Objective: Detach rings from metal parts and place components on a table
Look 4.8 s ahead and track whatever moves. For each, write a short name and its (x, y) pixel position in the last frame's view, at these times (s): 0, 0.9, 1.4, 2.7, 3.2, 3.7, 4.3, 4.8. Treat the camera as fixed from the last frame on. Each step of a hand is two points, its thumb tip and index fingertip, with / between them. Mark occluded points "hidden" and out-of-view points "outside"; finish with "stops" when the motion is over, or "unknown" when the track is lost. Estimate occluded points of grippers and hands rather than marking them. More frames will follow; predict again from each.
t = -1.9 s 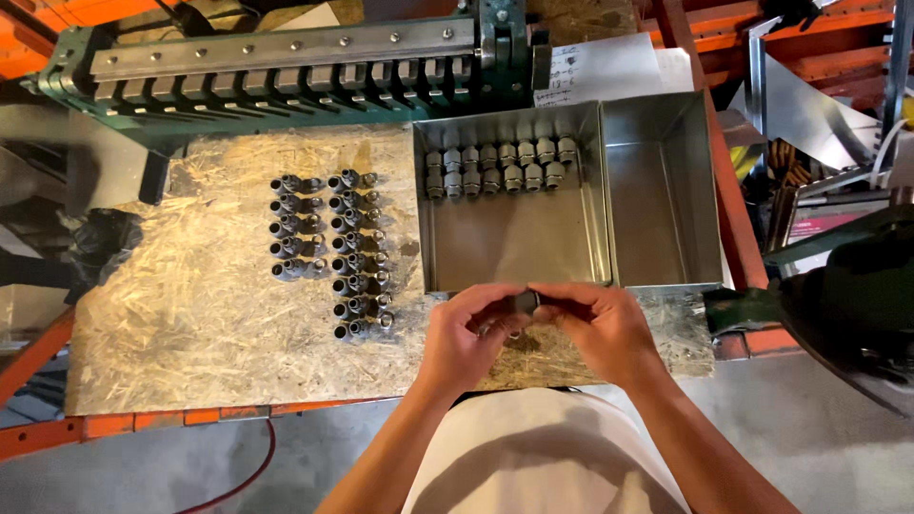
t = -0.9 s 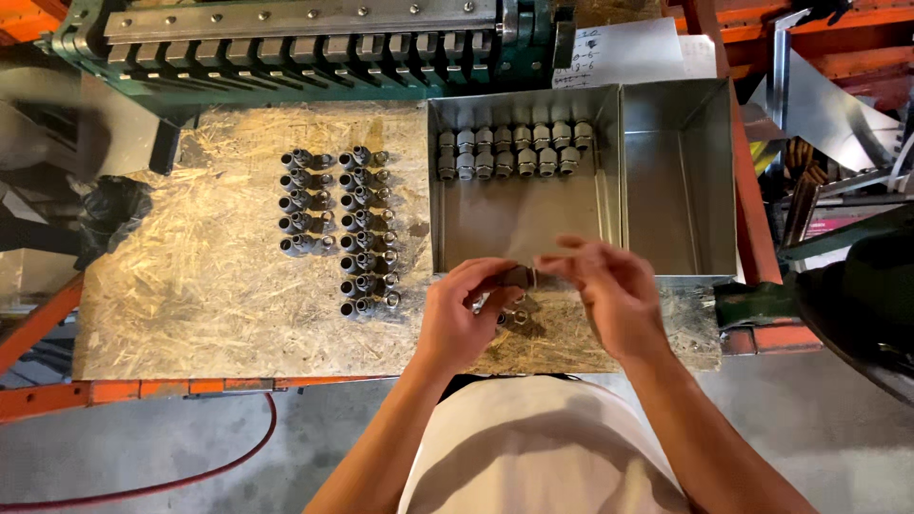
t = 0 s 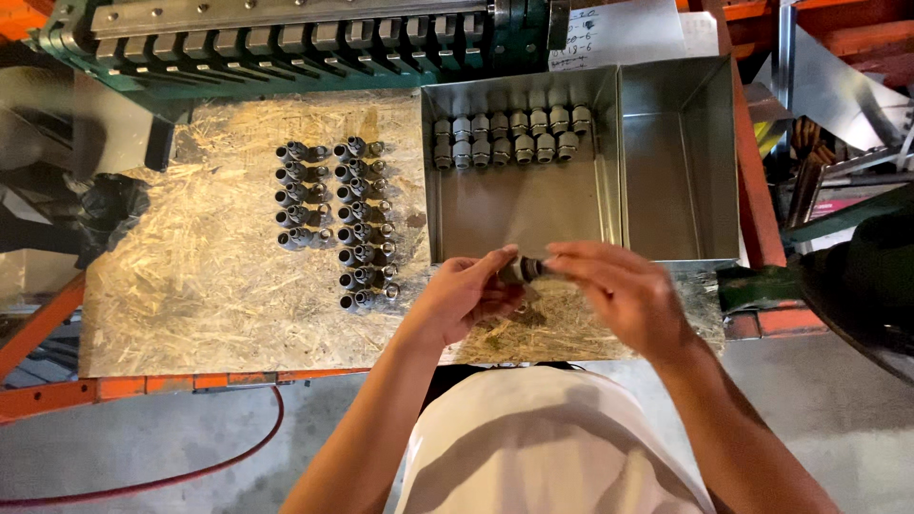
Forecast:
metal hex fitting: (520, 268) (535, 279) stops
thin metal ring: (541, 267) (554, 278) stops
metal hex fitting: hidden hidden hidden (644, 198) (556, 262) (542, 270) stops
thin metal ring: hidden hidden hidden hidden (571, 258) (559, 270) stops
left hand: (521, 254)/(524, 279) (536, 297)/(538, 278) (532, 302)/(535, 275) (490, 317)/(504, 305) (552, 279)/(556, 252) (535, 280)/(529, 255) (537, 282)/(539, 255) (538, 282)/(537, 258)
right hand: (562, 279)/(549, 271) (561, 289)/(560, 266) (601, 279)/(608, 264) (641, 180)/(645, 195) (557, 273)/(559, 246) (549, 304)/(556, 253) (602, 254)/(577, 257) (616, 248)/(597, 223)

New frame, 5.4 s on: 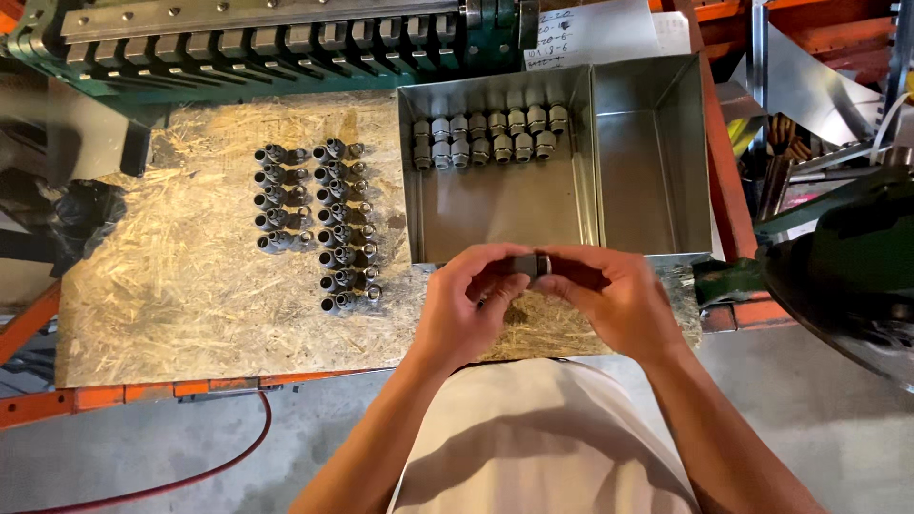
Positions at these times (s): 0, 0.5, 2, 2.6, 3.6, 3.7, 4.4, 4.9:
metal hex fitting: (527, 266) (524, 306) stops
thin metal ring: (546, 266) hidden (546, 301) stops
metal hex fitting: (544, 143) (544, 143) (544, 143) (544, 143) (479, 219) (435, 258) (213, 267) (158, 272)
thin metal ring: hidden hidden hidden hidden hidden hidden (228, 267) (172, 272)
left hand: (523, 276)/(523, 252) (528, 312)/(533, 295) (504, 341)/(487, 334) (473, 344)/(449, 358) (413, 329)/(403, 339) (390, 306)/(379, 278) (212, 288)/(210, 252) (146, 283)/(157, 251)
right hand: (535, 280)/(532, 259) (562, 308)/(564, 285) (550, 309)/(551, 291) (539, 236)/(535, 226) (480, 230)/(490, 204) (439, 267)/(441, 237) (228, 277)/(241, 258) (173, 292)/(184, 250)

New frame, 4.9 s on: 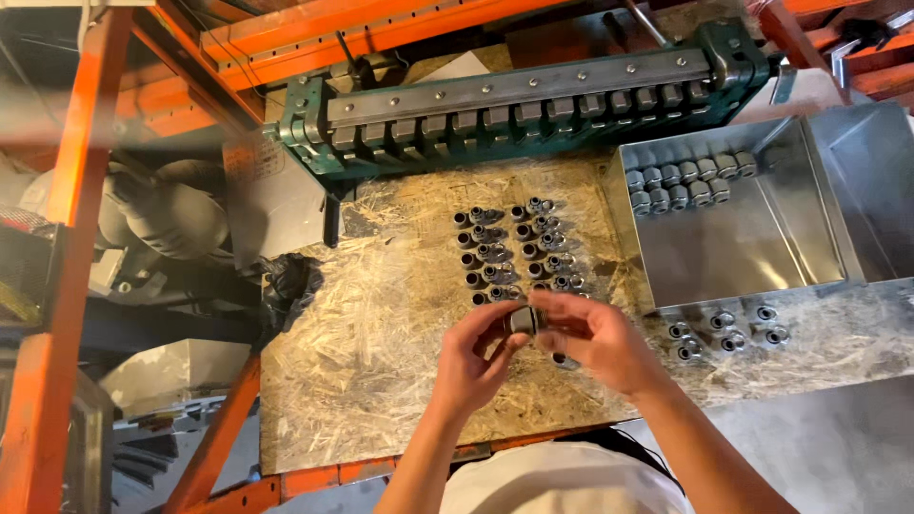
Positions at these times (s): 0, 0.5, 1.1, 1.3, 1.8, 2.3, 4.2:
metal hex fitting: (523, 321) (496, 334) (467, 353) (470, 364) (477, 329) (479, 326) (482, 323)
thin metal ring: (536, 320) (515, 333) (483, 351) (487, 365) (511, 321) (507, 319) (503, 319)
left hand: (526, 332)/(517, 300) (499, 347)/(493, 317) (472, 368)/(467, 335) (465, 355)/(473, 347) (489, 346)/(480, 317) (488, 339)/(479, 314) (461, 413)/(448, 413)
right hand: (537, 340)/(529, 298) (553, 299)/(540, 289) (489, 351)/(482, 340) (488, 387)/(476, 357) (506, 330)/(510, 306) (506, 330)/(507, 313) (713, 188)/(726, 200)

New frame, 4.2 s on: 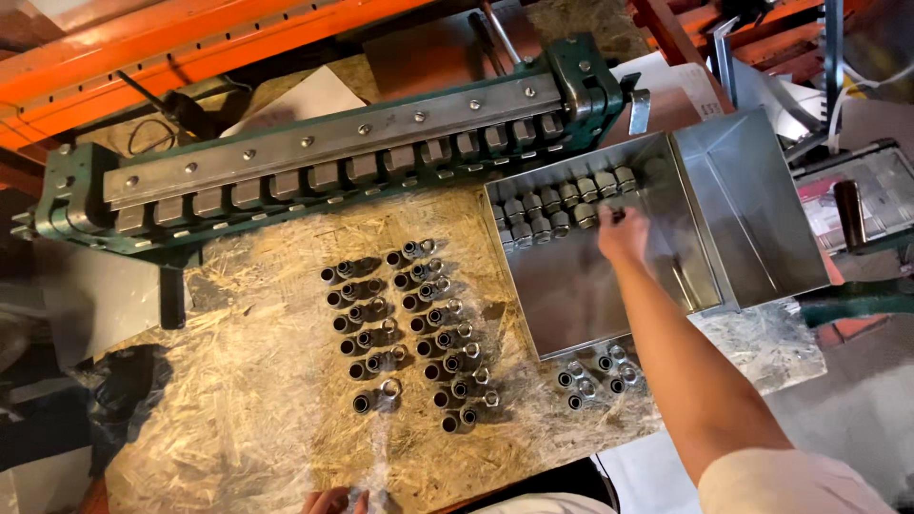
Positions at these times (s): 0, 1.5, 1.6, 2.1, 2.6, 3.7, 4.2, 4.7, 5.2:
metal hex fitting: (607, 214) (311, 513) (318, 509) outside outside (368, 436) (369, 428) stops
thin metal ring: hidden (345, 496) (351, 493) (345, 498) (352, 491) (406, 407) stops
left hand: (365, 487)/(350, 491) (327, 511)/(326, 469) (328, 513)/(326, 471) outside/(324, 475) (335, 513)/(333, 476) (387, 440)/(371, 409) (387, 437)/(370, 412) (361, 477)/(348, 460) (364, 481)/(348, 452)
right hand: (601, 204)/(617, 213) (356, 487)/(358, 451) (362, 466)/(359, 452) (376, 463)/(361, 446) (358, 478)/(354, 471) (409, 418)/(405, 393) (407, 414)/(406, 392) (419, 453)/(427, 430) (587, 266)/(593, 259)

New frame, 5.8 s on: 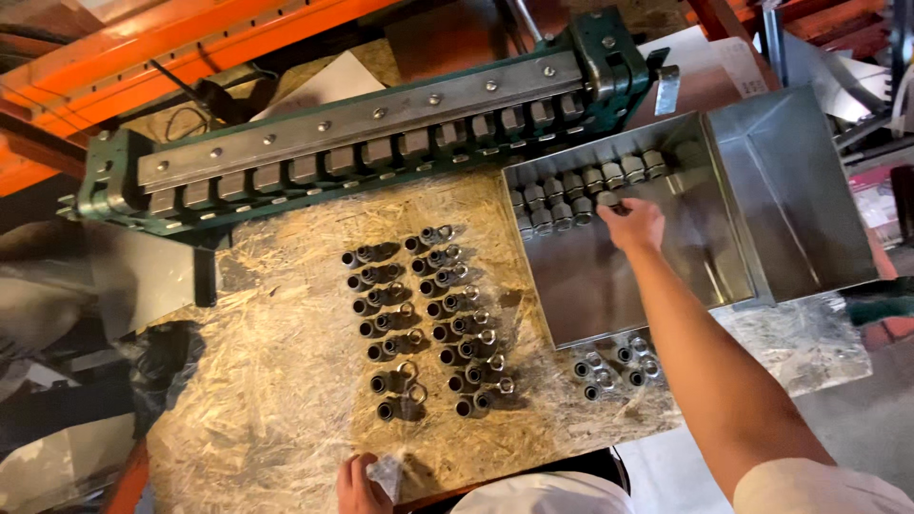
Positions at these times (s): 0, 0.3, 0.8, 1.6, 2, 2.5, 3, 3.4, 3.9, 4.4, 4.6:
metal hex fitting: (607, 204) (547, 269) (357, 483) (326, 513) (329, 487) (344, 477) (337, 473) (368, 468) (389, 440) (393, 434) (395, 433)
thin metal ring: hidden hidden (382, 471) (359, 495) (362, 470) (374, 462) (369, 457) (425, 439) (425, 414) stops
left hand: (371, 485)/(372, 456) (377, 482)/(385, 464) (370, 500)/(364, 470) outside/(345, 472) (350, 489)/(343, 452) (359, 487)/(349, 447) (354, 487)/(349, 445) (388, 470)/(377, 445) (407, 449)/(393, 421) stops
right hand: (599, 204)/(622, 201) (544, 276)/(566, 254) (384, 470)/(383, 441) (381, 450)/(367, 442) (407, 426)/(390, 417) (396, 410)/(387, 408) (373, 449)/(376, 430) (416, 453)/(417, 425) (427, 427)/(428, 398) (428, 422)/(430, 396) (426, 436)/(427, 415)

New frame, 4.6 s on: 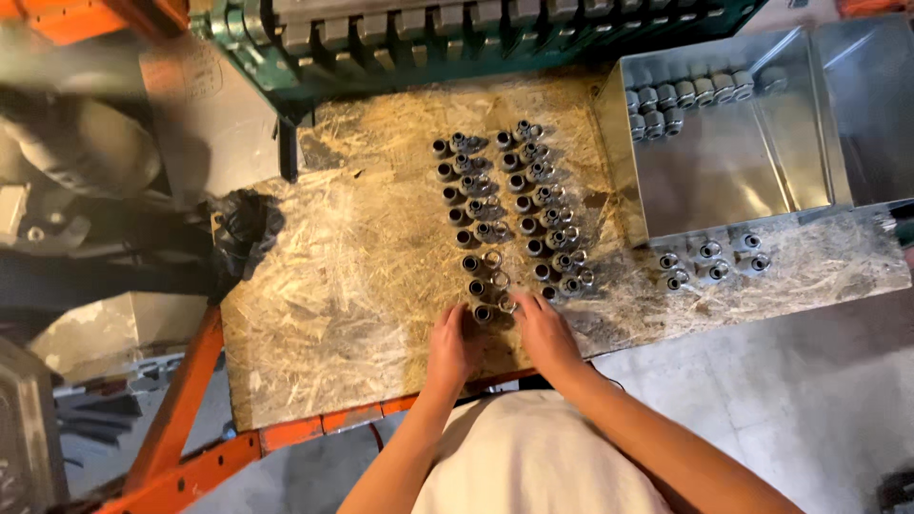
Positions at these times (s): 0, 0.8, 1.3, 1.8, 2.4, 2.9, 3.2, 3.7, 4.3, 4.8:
metal hex fitting: (674, 120) (674, 120) (670, 122) (590, 225) (473, 320) (437, 304) (419, 295) (405, 288) (406, 286) (377, 277)
thin metal ring: hidden hidden hidden hidden (488, 319) (457, 301) (440, 291) (429, 284) (428, 285) (444, 273)
left hand: (482, 334)/(466, 305) (479, 346)/(462, 314) (473, 342)/(456, 318) (455, 311)/(450, 281) (479, 332)/(471, 304) (445, 313)/(436, 284) (427, 305)/(416, 276) (417, 297)/(403, 270) (416, 297)/(404, 269) (396, 279)/(385, 262)
right hand: (515, 314)/(515, 297) (694, 165)/(695, 162) (664, 121)/(674, 121) (608, 225)/(610, 205) (484, 320)/(481, 301) (478, 253)/(465, 251) (464, 246)/(448, 246) (470, 238)/(451, 241) (429, 244)/(423, 268) (439, 286)/(435, 255)

